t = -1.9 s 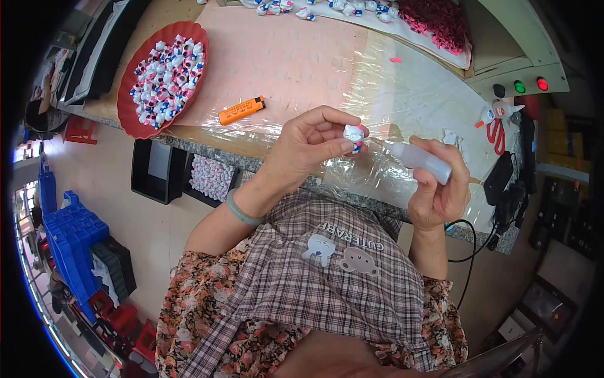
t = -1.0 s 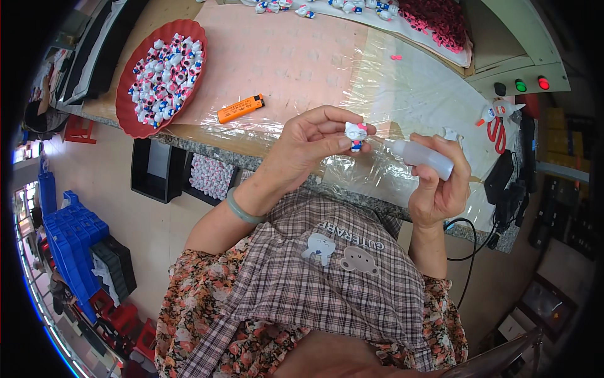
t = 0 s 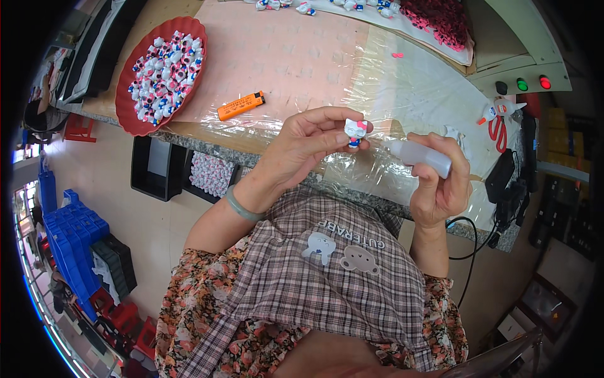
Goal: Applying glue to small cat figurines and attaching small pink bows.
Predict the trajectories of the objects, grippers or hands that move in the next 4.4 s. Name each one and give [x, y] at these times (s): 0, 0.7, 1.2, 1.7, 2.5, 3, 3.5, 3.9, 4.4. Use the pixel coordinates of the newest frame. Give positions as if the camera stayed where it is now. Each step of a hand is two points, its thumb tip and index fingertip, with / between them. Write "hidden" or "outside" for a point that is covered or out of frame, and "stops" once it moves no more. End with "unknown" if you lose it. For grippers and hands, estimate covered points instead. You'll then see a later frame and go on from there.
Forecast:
translucent glue bottle: [421, 156] [430, 104] [403, 56] [416, 104] [390, 140] [385, 147] [380, 152] [374, 148] [374, 144]
white and blue cat figurine: [356, 131] [344, 125] [346, 125] [345, 122] [354, 135] [350, 139] [348, 143] [342, 141] [340, 131]
small pink and black accessory: [397, 55] [397, 55] [391, 75] [383, 98] [357, 139] [357, 141] hidden hidden hidden
left hand: [348, 133]/[361, 113] [338, 129]/[347, 113] [339, 130]/[348, 113] [340, 127]/[348, 109] [351, 143]/[357, 124] [349, 144]/[354, 130] [347, 152]/[353, 136] [342, 148]/[345, 134] [335, 138]/[340, 120]
right hand: [415, 163]/[433, 134] [419, 106]/[429, 93] [395, 55]/[402, 50] [393, 103]/[390, 100] [363, 141]/[368, 136] [356, 145]/[366, 136] [354, 149]/[366, 134] [345, 147]/[358, 134] [348, 138]/[354, 133]

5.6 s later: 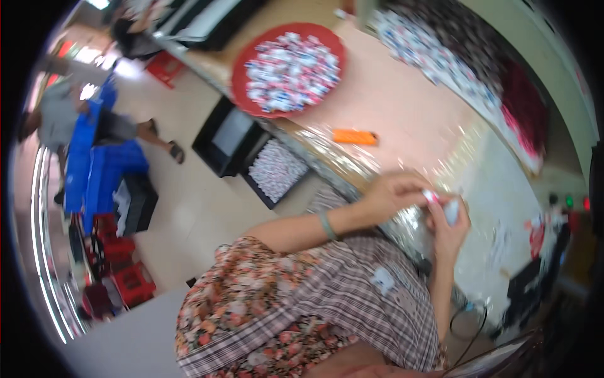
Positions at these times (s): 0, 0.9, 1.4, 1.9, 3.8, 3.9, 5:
translucent glue bottle: [452, 211] [464, 205] [452, 205] [467, 210] [482, 242] stops
white and blue cat figurine: hidden hidden hidden [442, 161] [441, 207] stops
left hand: [423, 199]/[432, 192] [380, 89]/[391, 75] [422, 78]/[426, 76] [440, 168]/[448, 152] [436, 213]/[446, 197] [436, 212]/[446, 197] [436, 208]/[448, 196]
right hand: [432, 199]/[437, 200] [449, 195]/[451, 190] [437, 197]/[444, 191] [463, 208]/[469, 198] [478, 247]/[501, 227] [478, 247]/[501, 228] [483, 246]/[502, 227]

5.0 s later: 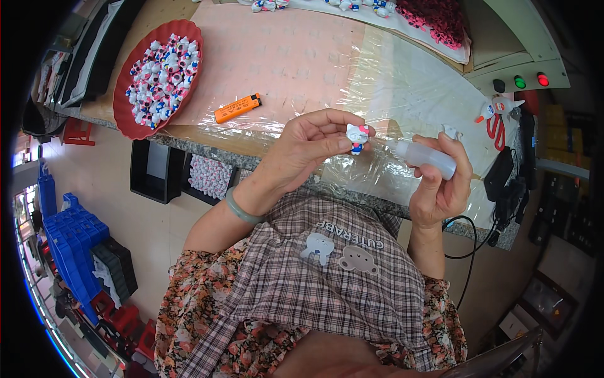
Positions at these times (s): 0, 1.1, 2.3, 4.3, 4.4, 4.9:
translucent glue bottle: [426, 158] [422, 153] [442, 43] [438, 89] [432, 102] [399, 145]
small pink and black accessory: hidden hidden hidden [408, 78] [403, 93] [359, 148]
right hand: [424, 163]/[442, 134] [419, 159]/[438, 128] [438, 43]/[446, 41] [411, 84]/[412, 78] [408, 96]/[409, 91] [370, 149]/[376, 141]

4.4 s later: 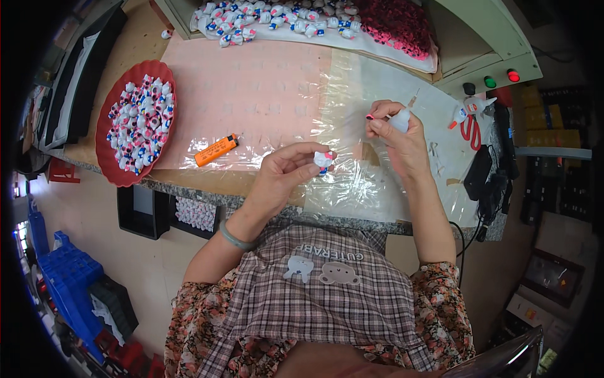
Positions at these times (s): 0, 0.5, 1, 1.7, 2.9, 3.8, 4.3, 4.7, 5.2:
translucent glue bottle: [399, 122] [371, 170] [366, 173] [356, 179] [353, 169] [371, 164] [368, 167] [361, 169] [367, 164]
white and blue cat figurine: [324, 162] [325, 168] [328, 173] [322, 169] [321, 165] [201, 123] hidden hidden hidden
small pink and black accessory: [370, 117] [332, 177] [330, 177] hidden hidden hidden hidden hidden hidden
left hand: [318, 167]/[324, 148] [322, 178]/[326, 155] [327, 180]/[331, 162] [322, 175]/[325, 156] [318, 172]/[322, 156] [202, 129]/[196, 114] [223, 51]/[222, 37] [244, 48]/[239, 31] [290, 69]/[291, 54]
right hand: [375, 120]/[376, 115] [343, 178]/[348, 168] [338, 176]/[346, 169] [329, 173]/[338, 164] [329, 169]/[333, 163] [345, 160]/[346, 152] [344, 164]/[346, 157] [338, 169]/[341, 162] [347, 168]/[350, 145]

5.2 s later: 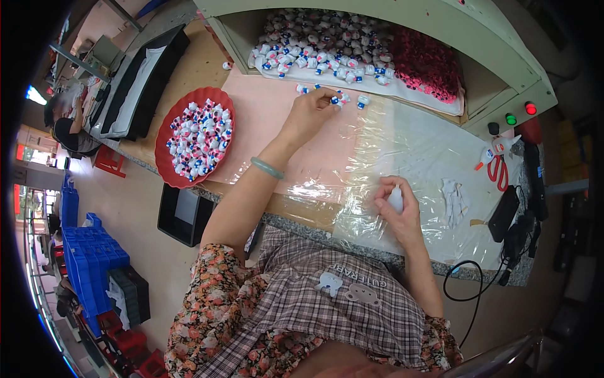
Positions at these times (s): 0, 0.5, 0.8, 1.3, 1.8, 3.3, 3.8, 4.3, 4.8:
translucent glue bottle: [395, 199] [400, 196] [415, 198] [424, 202] [413, 215] [405, 217] [403, 217] [409, 215] [404, 220]
white and blue cat figurine: [335, 100] [352, 168] [354, 188] [358, 196] stops
white and blue cat figurine: [302, 90] [281, 102] stops
white and blue cat figurine: [316, 88] [301, 136] stops
left hand: [335, 111]/[337, 97] [344, 169]/[358, 157] [350, 194]/[361, 177] [353, 201]/[364, 185] [353, 202]/[362, 184] [355, 202]/[360, 188] [355, 202]/[360, 187] [353, 201]/[363, 190] [350, 200]/[360, 186]
right hand: [378, 201]/[382, 182] [397, 200]/[400, 179] [409, 201]/[412, 180] [417, 204]/[434, 173] [411, 221]/[428, 192] [393, 225]/[419, 198] [400, 221]/[416, 195] [402, 221]/[423, 195] [394, 227]/[419, 201]

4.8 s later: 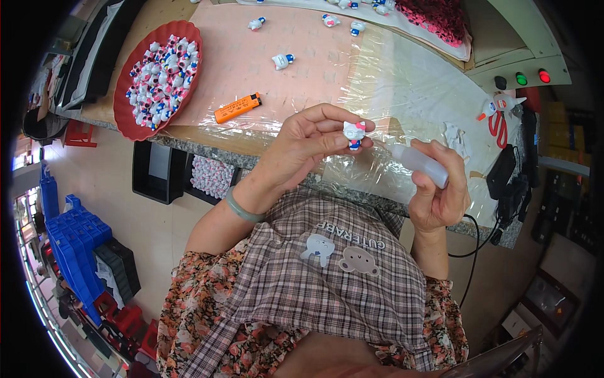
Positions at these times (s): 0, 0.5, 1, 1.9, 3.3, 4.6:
translucent glue bottle: [420, 163] [423, 156] [442, 105] [427, 29] [389, 153] [381, 144]
left hand: [348, 135]/[359, 119] [351, 136]/[363, 121] [340, 131]/[350, 117] [342, 139]/[350, 122] [352, 148]/[360, 129] [343, 139]/[349, 121]
right hand: [407, 171]/[439, 142] [421, 163]/[441, 130] [432, 106]/[441, 98] [419, 29]/[422, 23] [361, 146]/[375, 138] [355, 138]/[360, 134]

